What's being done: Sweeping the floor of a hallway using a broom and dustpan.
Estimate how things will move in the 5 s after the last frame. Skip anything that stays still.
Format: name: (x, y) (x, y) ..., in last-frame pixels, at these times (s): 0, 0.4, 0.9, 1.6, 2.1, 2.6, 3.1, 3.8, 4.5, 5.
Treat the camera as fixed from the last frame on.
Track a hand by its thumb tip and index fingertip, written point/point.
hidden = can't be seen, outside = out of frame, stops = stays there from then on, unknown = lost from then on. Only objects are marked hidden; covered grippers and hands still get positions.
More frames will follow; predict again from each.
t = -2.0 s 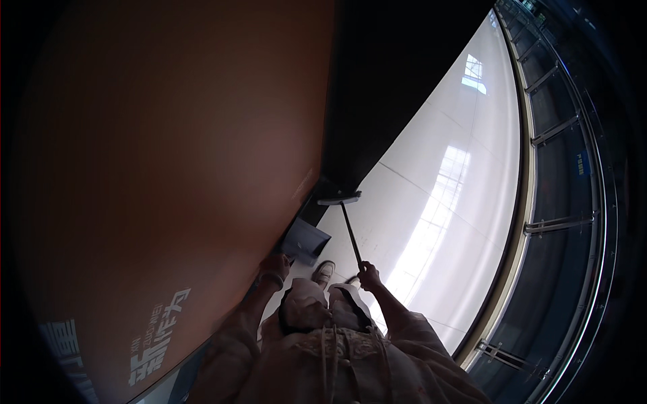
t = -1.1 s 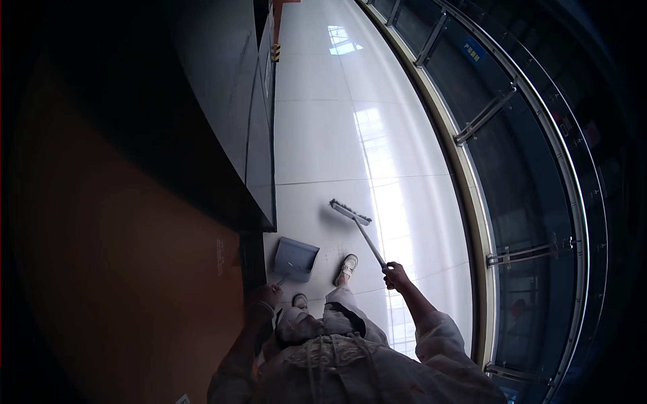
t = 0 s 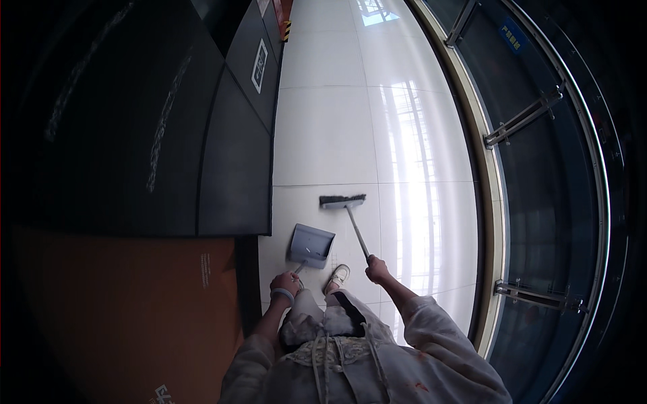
long-handled gray broom: (348, 208) (332, 212) (294, 226) (287, 177) (318, 137) (329, 154) (357, 104) (308, 86) (293, 80) (287, 99)
gray upright dustpan: (310, 246) (301, 247) (265, 239) (262, 214) (278, 189) (309, 163) (312, 138) (272, 124) (264, 116) (279, 109)
left hand: (296, 280)/(294, 279) (285, 276)/(283, 275) (261, 261)/(260, 260) (259, 245)/(258, 243) (271, 219)/(268, 219) (302, 188)/(300, 188) (302, 165)/(301, 164) (268, 145)/(266, 146) (260, 133)/(259, 135) (268, 126)/(265, 127)
right hand: (370, 267)/(370, 262) (379, 272)/(379, 263) (335, 269)/(337, 263) (326, 225)/(324, 221) (365, 175)/(365, 170) (383, 181)/(380, 180) (377, 152)/(377, 149) (333, 124)/(334, 121) (326, 109)/(329, 107) (342, 97)/(342, 101)

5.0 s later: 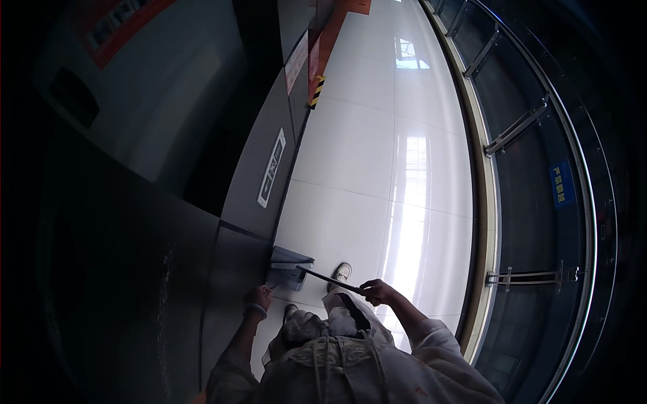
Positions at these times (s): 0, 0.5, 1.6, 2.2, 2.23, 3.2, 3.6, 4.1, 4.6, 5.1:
long-handled gray broom: (299, 268) (410, 194) (364, 214) (367, 172) (356, 176) (311, 171) (333, 123) (332, 121) (337, 127) (369, 91)
gray upright dustpan: (288, 270) (341, 231) (351, 214) (314, 174) (313, 174) (294, 172) (298, 159) (310, 147) (328, 136) (337, 107)
left hand: (272, 292)/(269, 292) (318, 264)/(315, 263) (337, 228)/(336, 227) (306, 193)/(305, 191) (305, 191)/(304, 190) (292, 191)/(290, 189) (297, 183)/(295, 183) (301, 170)/(299, 170) (317, 155)/(315, 156) (322, 122)/(319, 125)
right hand: (362, 293)/(361, 289) (405, 252)/(407, 249) (399, 266)/(398, 265) (368, 226)/(370, 220) (365, 228)/(365, 223) (363, 201)/(363, 199) (353, 165)/(353, 162) (382, 146)/(379, 144) (381, 149)/(378, 148) (393, 124)/(392, 123)

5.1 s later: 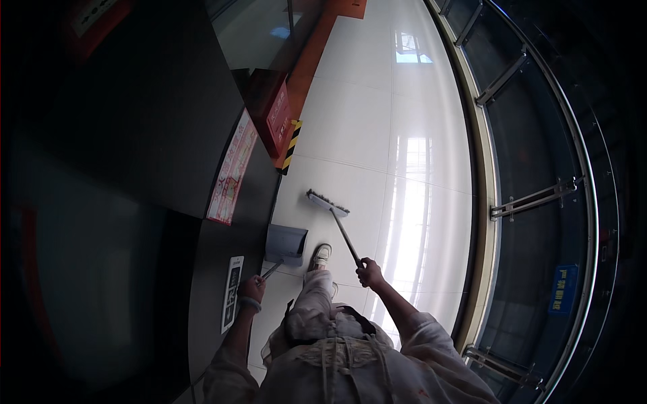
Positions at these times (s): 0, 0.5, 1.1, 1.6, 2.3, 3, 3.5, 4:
long-handled gray broom: (332, 209) (332, 180) (316, 147) (291, 198) (317, 204) (365, 190) (457, 187) (447, 197)
gray upright dustpan: (285, 245) (285, 209) (272, 204) (270, 205) (293, 204) (353, 181) (408, 185) (434, 192)
left hand: (264, 280)/(261, 280) (270, 232)/(268, 232) (270, 227)/(267, 228) (268, 228)/(265, 227) (282, 223)/(280, 224) (340, 191)/(337, 192) (383, 196)/(378, 195) (414, 197)/(411, 194)
right hand: (358, 271)/(359, 263) (349, 241)/(351, 236) (349, 196)/(348, 192) (358, 231)/(357, 227) (377, 246)/(374, 237) (403, 238)/(400, 232) (448, 235)/(449, 232) (451, 259)/(447, 258)

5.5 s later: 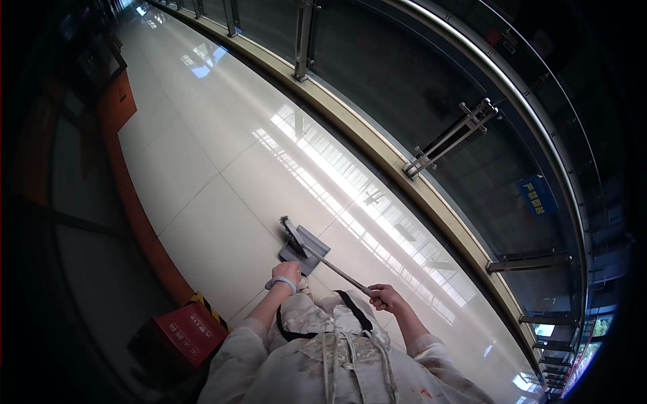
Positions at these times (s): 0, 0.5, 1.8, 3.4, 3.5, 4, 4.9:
long-handled gray broom: (302, 245) (376, 182) (366, 179) (246, 174) (243, 169) (234, 183) (218, 122)
gray upright dustpan: (304, 251) (322, 226) (354, 187) (233, 194) (231, 194) (224, 195) (185, 182)
left hand: (298, 272)/(297, 271) (311, 251)/(310, 250) (347, 213)/(344, 212) (244, 214)/(243, 214) (242, 215)/(242, 215) (235, 210)/(235, 212) (192, 202)/(192, 207)
right hand: (371, 295)/(367, 289) (394, 235)/(395, 231) (417, 213)/(412, 209) (314, 164)/(311, 162) (309, 162)/(307, 159) (282, 158)/(280, 157) (247, 122)/(248, 119)

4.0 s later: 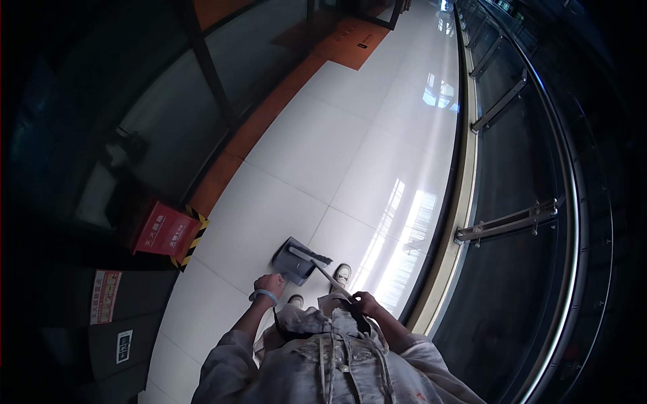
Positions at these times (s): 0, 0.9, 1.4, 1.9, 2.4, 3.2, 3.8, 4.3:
long-handled gray broom: (312, 261) (375, 203) (342, 148) (296, 150) (280, 174) (281, 146) (339, 83) (330, 65)
gray upright dustpan: (293, 263) (291, 210) (282, 180) (272, 177) (269, 178) (272, 157) (290, 102) (297, 80)
left hand: (281, 282)/(281, 282) (271, 233)/(268, 233) (267, 200)/(266, 200) (268, 201)/(267, 200) (268, 202)/(267, 202) (262, 175)/(260, 177) (273, 118)/(270, 120) (286, 90)/(285, 91)
right hand: (353, 304)/(355, 299) (385, 240)/(388, 240) (357, 198)/(359, 195) (346, 180)/(344, 177) (341, 179)/(342, 182) (337, 148)/(334, 151) (357, 112)/(359, 110) (346, 88)/(347, 87)

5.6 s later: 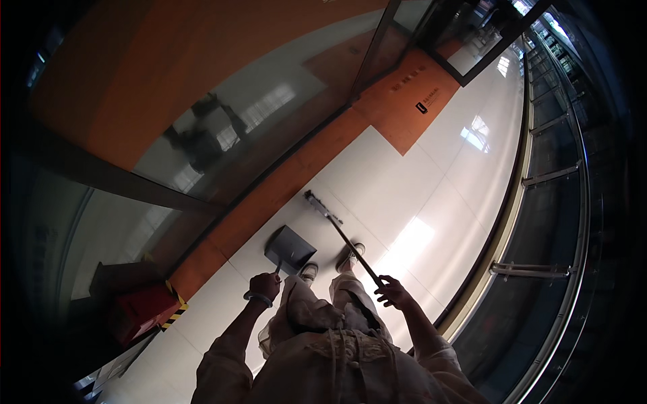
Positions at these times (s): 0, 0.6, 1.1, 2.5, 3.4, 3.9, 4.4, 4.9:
long-handled gray broom: (328, 215) (365, 213) (436, 189) (415, 153) (453, 147) (457, 164) (488, 179) (473, 136)
gray upright dustpan: (289, 250) (350, 212) (388, 203) (390, 142) (422, 141) (453, 151) (467, 148) (462, 124)
left hand: (279, 280)/(277, 280) (336, 237)/(334, 236) (369, 225)/(367, 223) (377, 150)/(375, 149) (412, 144)/(409, 144) (444, 155)/(441, 155) (457, 143)/(455, 143) (454, 125)/(454, 126)
right hand: (380, 289)/(380, 277) (392, 260)/(390, 254) (433, 244)/(433, 240) (427, 207)/(426, 206) (458, 195)/(457, 193) (463, 201)/(461, 200) (477, 200)/(477, 202) (477, 168)/(474, 171)

